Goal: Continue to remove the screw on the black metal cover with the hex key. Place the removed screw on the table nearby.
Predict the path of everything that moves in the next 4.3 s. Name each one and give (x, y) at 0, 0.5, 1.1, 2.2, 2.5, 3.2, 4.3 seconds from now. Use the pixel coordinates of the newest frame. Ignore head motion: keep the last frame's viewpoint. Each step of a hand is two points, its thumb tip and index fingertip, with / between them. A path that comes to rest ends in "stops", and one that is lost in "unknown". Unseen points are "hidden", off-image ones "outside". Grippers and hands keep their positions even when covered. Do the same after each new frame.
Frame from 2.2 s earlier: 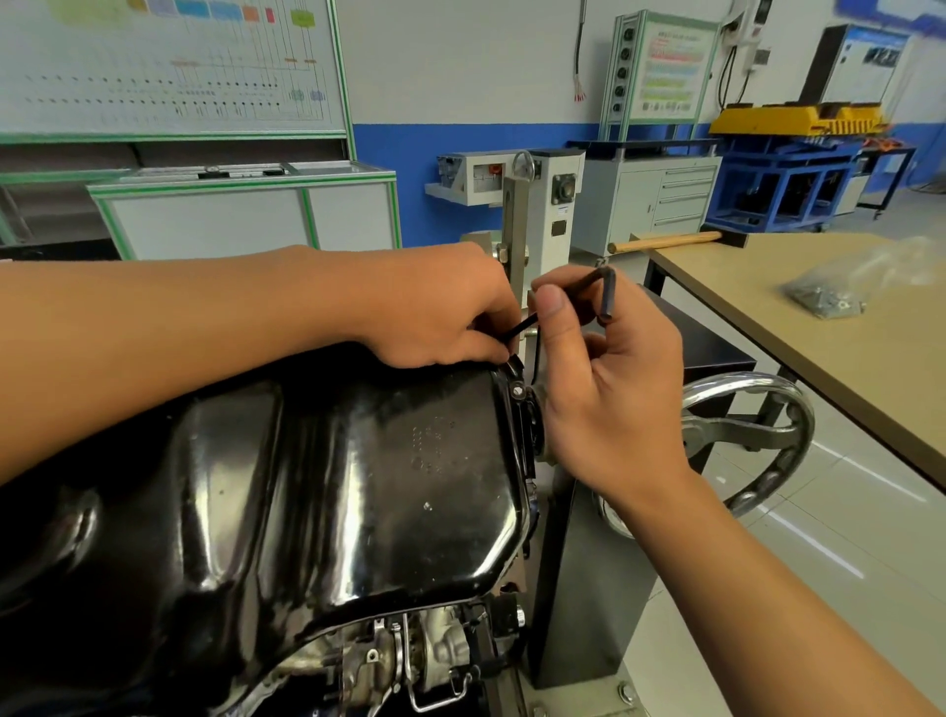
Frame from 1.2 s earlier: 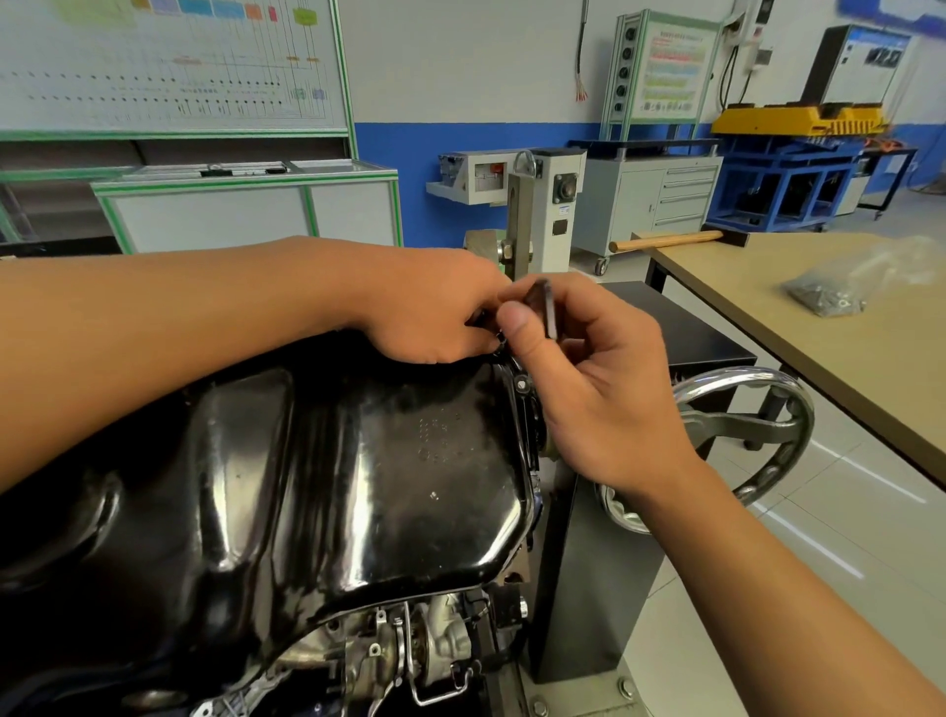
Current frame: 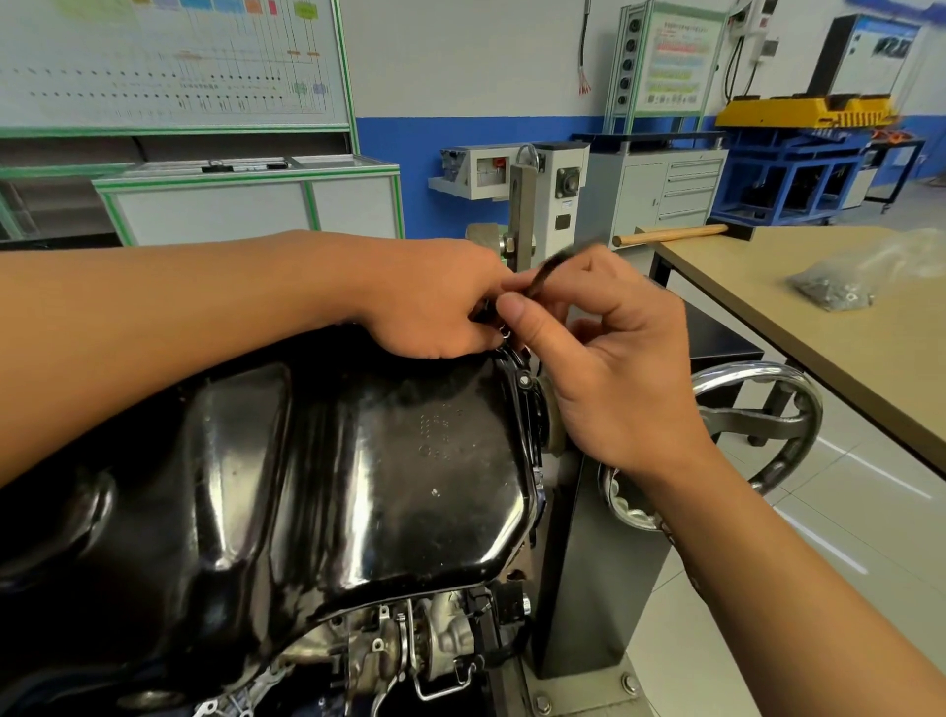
black L-shaped hex key: (538, 278) (552, 273) (559, 275) outside outside (904, 172) (498, 202)
small metal screw: (506, 336) (504, 332) (506, 331) outside outside hidden hidden
left hand: (511, 340)/(521, 347) (509, 337)/(495, 340) (510, 338)/(499, 348) outside outside (847, 242)/(834, 244) (454, 263)/(472, 254)
right hand: (510, 303)/(507, 289) (535, 290)/(535, 260) (541, 278)/(524, 237) outside outside outside/(838, 141) (458, 213)/(429, 227)

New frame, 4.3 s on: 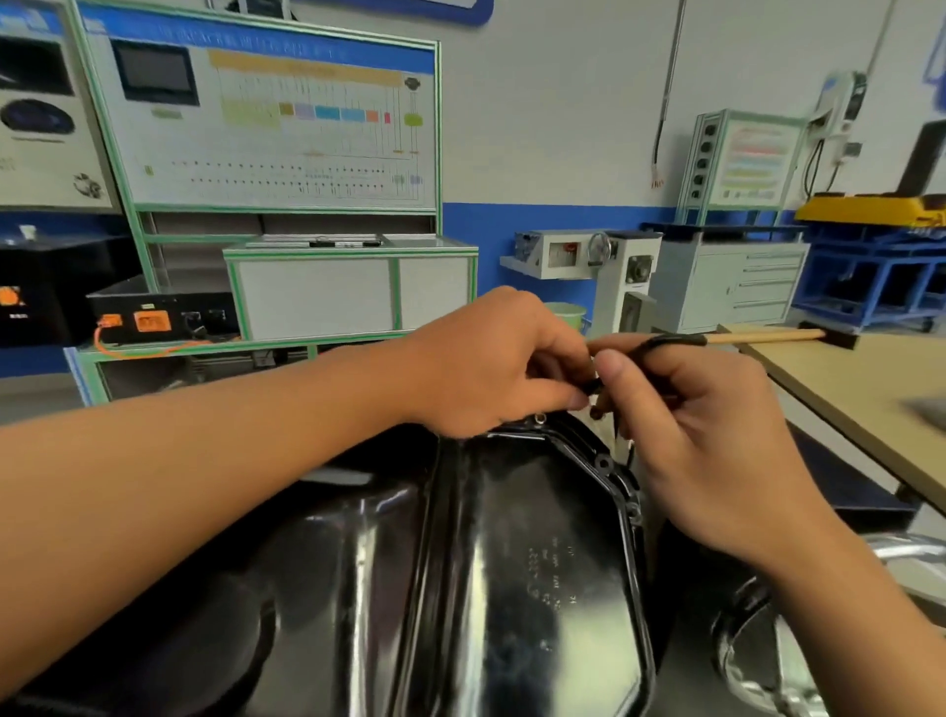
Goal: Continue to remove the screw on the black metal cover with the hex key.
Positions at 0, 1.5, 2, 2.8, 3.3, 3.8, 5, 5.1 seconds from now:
black L-shaped hex key: (640, 352) (593, 364) (594, 359) (575, 343) (578, 348) (578, 344) (582, 351) (590, 350)
left hand: (579, 395)/(596, 386) (573, 401)/(581, 394) (579, 408)/(611, 394) (561, 406)/(575, 405) (579, 408)/(577, 392) (571, 409)/(564, 400) (577, 400)/(584, 402) (579, 401)/(552, 401)
right hand: (597, 358)/(565, 366) (566, 370)/(559, 361) (563, 363)/(543, 353) (565, 360)/(565, 360) (563, 359)/(556, 357) (558, 360)/(562, 362) (564, 360)/(559, 359) (559, 362)/(568, 357)

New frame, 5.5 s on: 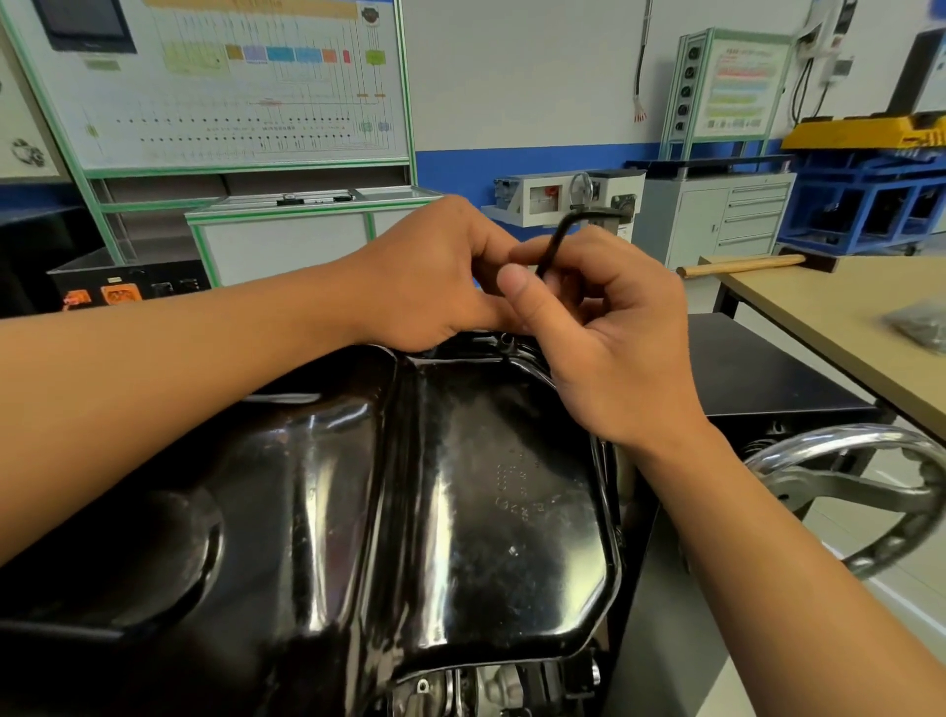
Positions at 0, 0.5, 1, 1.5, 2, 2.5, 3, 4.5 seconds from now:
black L-shaped hex key: (545, 262) (549, 256) (548, 245) (545, 249) (556, 257) (567, 272) (559, 268) (548, 273)
left hand: (547, 327)/(546, 318) (541, 309)/(544, 308) (525, 346)/(519, 352) (506, 351)/(500, 332) (512, 346)/(515, 346) stops
right hand: (515, 270)/(512, 265) (519, 262)/(511, 246) (532, 260)/(509, 232) (531, 277)/(526, 233) (529, 266)/(513, 250) (518, 273)/(534, 283) (536, 270)/(511, 237) (517, 286)/(519, 301)

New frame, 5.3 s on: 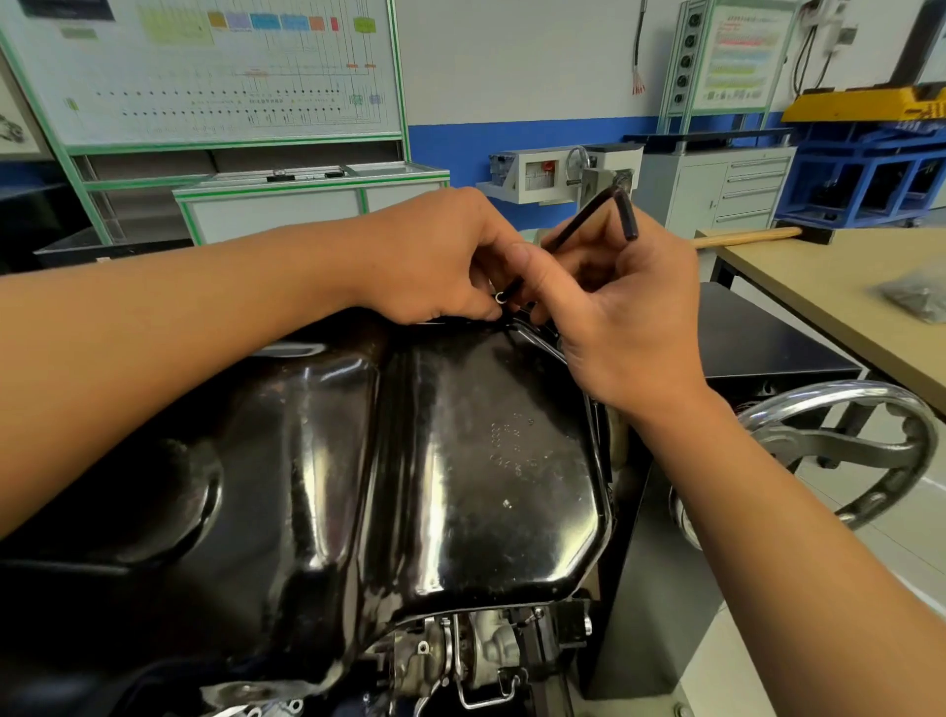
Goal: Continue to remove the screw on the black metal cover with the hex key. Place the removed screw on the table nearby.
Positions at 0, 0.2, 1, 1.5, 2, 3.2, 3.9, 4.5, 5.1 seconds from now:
black L-shaped hex key: (562, 238) (547, 236) (537, 223) (563, 236) outside outside (490, 184) (439, 207) (420, 229)
small metal screw: (500, 299) (500, 300) (501, 310) (583, 259) (705, 184) hidden hidden hidden hidden
left hand: (502, 313)/(526, 303) (504, 314)/(514, 309) (521, 288)/(510, 301) (504, 313)/(524, 301) (669, 180)/(723, 137) outside (506, 244)/(487, 255) (443, 292)/(408, 312) (439, 286)/(382, 303)
right hand: (517, 245)/(549, 260) (514, 249)/(528, 263) (517, 246)/(514, 213) (517, 237)/(530, 209) outside unknown

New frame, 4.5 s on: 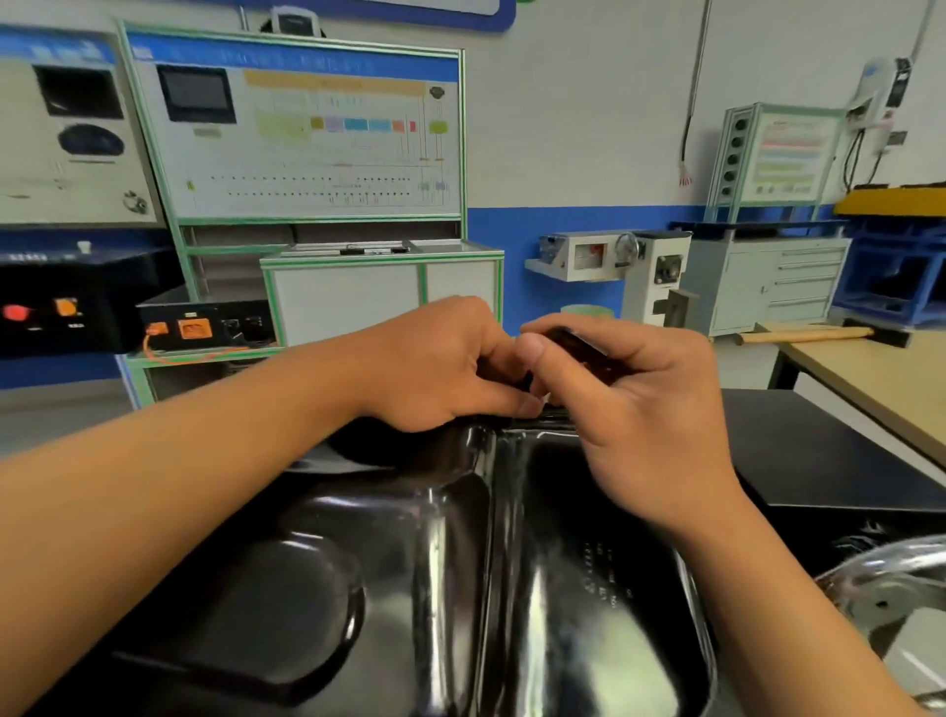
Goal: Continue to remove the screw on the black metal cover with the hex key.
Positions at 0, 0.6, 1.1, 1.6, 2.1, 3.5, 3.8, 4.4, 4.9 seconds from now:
black L-shaped hex key: (562, 343) (536, 356) (538, 369) (539, 337) (537, 338) (541, 346) stops
left hand: (541, 405)/(507, 421) (541, 401)/(486, 414) (546, 414)/(549, 422) (537, 383)/(512, 399) (520, 394)/(533, 375) (526, 387)/(507, 386) (534, 392)/(556, 385) (529, 402)/(572, 381) (522, 403)/(503, 388)
right hand: (519, 346)/(516, 342) (506, 356)/(499, 338) (527, 311)/(535, 374) (499, 346)/(528, 301) (524, 353)/(511, 342) (520, 358)/(534, 348) (531, 357)/(519, 343) (526, 362)/(503, 352) (512, 360)/(537, 362)

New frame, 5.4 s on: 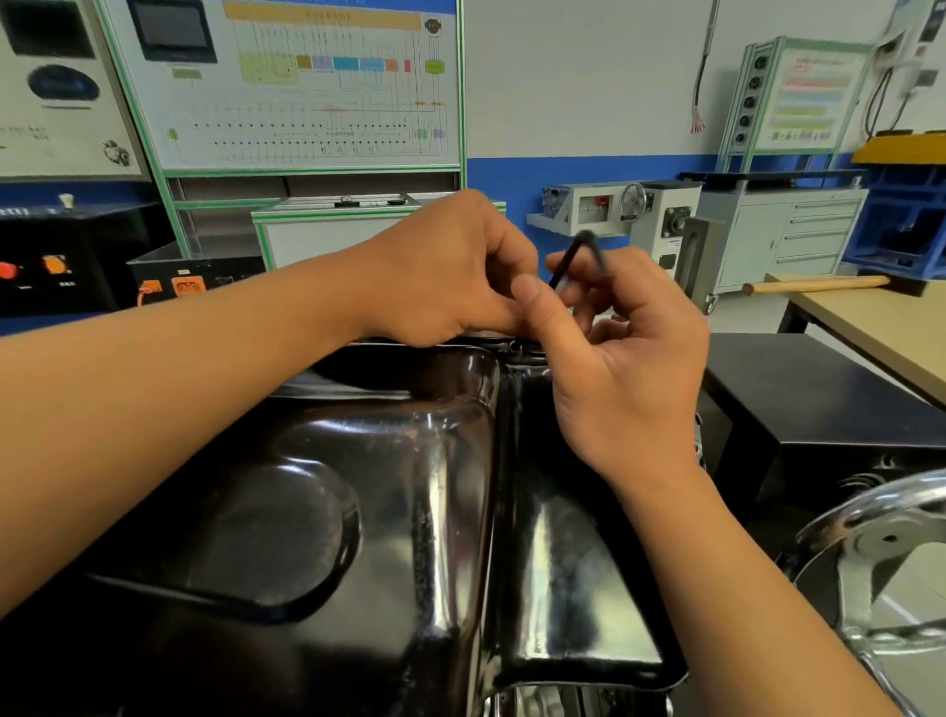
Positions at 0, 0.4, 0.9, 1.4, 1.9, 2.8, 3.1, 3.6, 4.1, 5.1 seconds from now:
black L-shaped hex key: (559, 275) (553, 265) (558, 262) (572, 257) (555, 264) (539, 274) (532, 266) (542, 259) (554, 280) (544, 302)
left hand: (533, 321)/(506, 325) (538, 324)/(541, 322) (542, 321)/(567, 310) (543, 358)/(534, 346) (505, 348)/(517, 352) (487, 344)/(516, 362) (483, 341)/(495, 355) (480, 335)/(507, 353) (504, 350)/(510, 357) (493, 343)/(499, 355)
right hand: (527, 280)/(541, 268) (535, 282)/(524, 260) (550, 281)/(566, 238) (561, 272)/(531, 254) (534, 274)/(512, 255) (521, 275)/(551, 256) (520, 281)/(521, 274) (534, 274)/(525, 267) (537, 282)/(517, 269) (523, 307)/(512, 297)

